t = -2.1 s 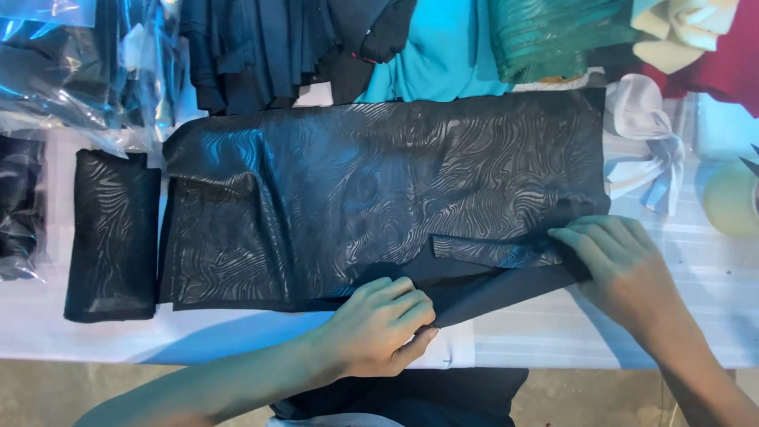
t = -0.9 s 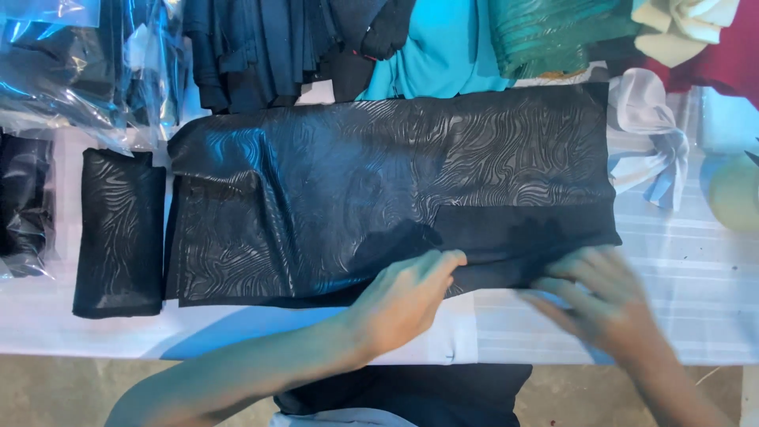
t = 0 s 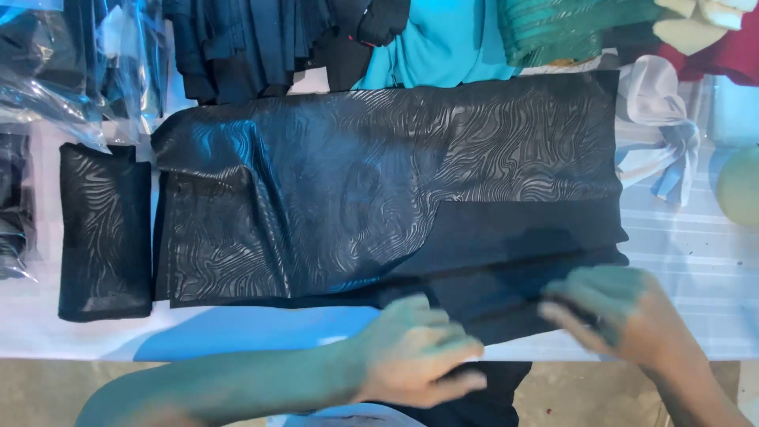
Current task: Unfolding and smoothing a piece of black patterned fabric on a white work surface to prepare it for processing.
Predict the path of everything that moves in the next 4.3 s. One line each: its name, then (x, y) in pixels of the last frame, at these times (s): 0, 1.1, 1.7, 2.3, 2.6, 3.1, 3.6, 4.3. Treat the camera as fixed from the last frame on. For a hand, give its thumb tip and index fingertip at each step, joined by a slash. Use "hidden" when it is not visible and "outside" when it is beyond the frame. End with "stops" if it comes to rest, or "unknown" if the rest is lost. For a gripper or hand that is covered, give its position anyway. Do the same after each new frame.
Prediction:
black patterned fabric: (389, 199) (386, 206) (387, 207) (386, 208) (388, 214) (406, 221) (409, 219) (436, 204)
left hand: (485, 379)/(470, 355) (439, 296)/(451, 262) (432, 287)/(433, 297) (455, 320)/(439, 316) (447, 367)/(413, 346) (267, 164)/(252, 109) (211, 139)/(219, 130) (261, 190)/(251, 189)
right hand: (544, 306)/(549, 296) (545, 272)/(548, 252) (531, 296)/(543, 281) (535, 335)/(547, 327) (584, 310)/(596, 317) (574, 155)/(575, 101) (623, 138)/(614, 112) (647, 134)/(670, 168)

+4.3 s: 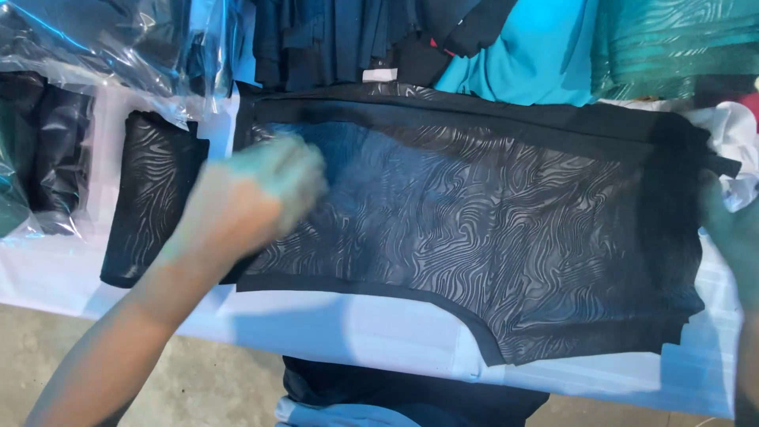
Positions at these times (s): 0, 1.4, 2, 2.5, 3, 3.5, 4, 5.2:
black patterned fabric: (468, 211) (454, 214) (457, 212) (454, 212) (456, 212) (457, 215) (457, 216) (445, 219)
left hand: (319, 172)/(309, 170) (355, 152)/(343, 106) (348, 144)/(366, 131) (339, 157)/(352, 122) (337, 149)/(325, 152) (335, 165)/(339, 129) (343, 152)/(349, 108) (302, 159)/(293, 131)
right hand: (708, 174)/(727, 212) (523, 149)/(543, 110) (543, 142)/(538, 119) (540, 169)/(558, 126) (542, 176)/(550, 155) (545, 160)/(551, 137) (554, 160)/(564, 110) (557, 149)/(562, 143)

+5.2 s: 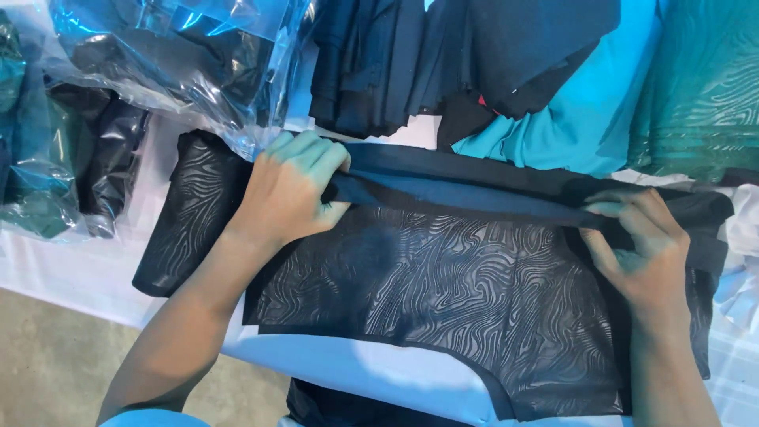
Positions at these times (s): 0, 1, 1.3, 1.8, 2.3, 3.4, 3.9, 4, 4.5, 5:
black patterned fabric: (472, 270) (482, 274) (483, 272) (476, 270) (475, 271) (490, 263) (499, 262) stops
left hand: (341, 196)/(337, 172) (334, 198)/(342, 165) (330, 195)/(353, 149) (328, 177)/(334, 177) (326, 170)/(362, 131) (334, 140)/(345, 123) (332, 143)/(347, 128) stops
right hand: (585, 215)/(591, 211) (581, 224)/(588, 209) (579, 220)/(590, 210) (589, 217)/(594, 201) (597, 222)/(595, 201) (666, 231)/(672, 205) (688, 221)/(706, 203) (700, 209)/(690, 197) (683, 211)/(705, 217) (721, 194)/(732, 201)

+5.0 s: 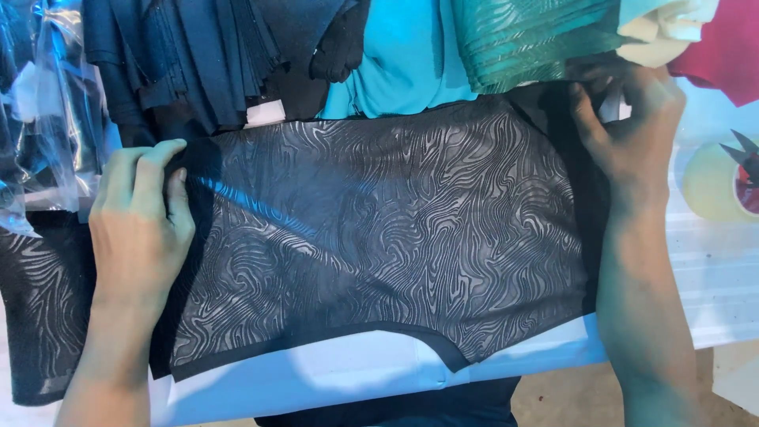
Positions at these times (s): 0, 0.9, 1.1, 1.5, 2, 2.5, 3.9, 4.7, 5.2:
left hand: (171, 172)/(179, 142) (172, 171)/(179, 141) (172, 172)/(177, 142) (166, 170)/(172, 141) (174, 171)/(173, 147) (161, 178)/(171, 152) (152, 191)/(146, 187) (138, 208)/(115, 198) (143, 220)/(132, 216)
right hand: (578, 82)/(589, 86) (589, 91)/(588, 90) (587, 94)/(591, 64) (579, 103)/(579, 78) (626, 92)/(618, 54) (607, 86)/(606, 76) (611, 88)/(618, 65) (599, 88)/(613, 55) (582, 108)/(589, 83)

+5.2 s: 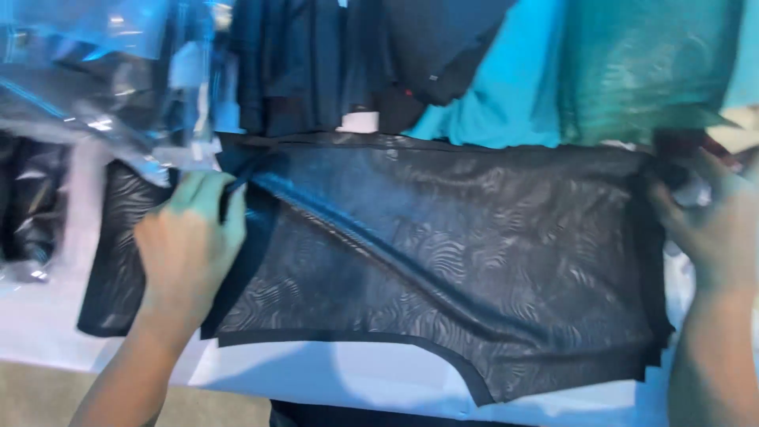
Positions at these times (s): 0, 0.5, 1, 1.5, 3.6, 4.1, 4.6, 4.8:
left hand: (237, 188)/(229, 183) (233, 193)/(230, 182) (247, 210)/(235, 200) (258, 200)/(245, 198) (242, 164)/(252, 152) (248, 160)/(252, 161) (245, 173)/(251, 153) (258, 158)/(250, 146)
right hand: (654, 179)/(666, 156) (665, 177)/(674, 159) (660, 174)/(668, 168) (653, 178)/(665, 172) unknown

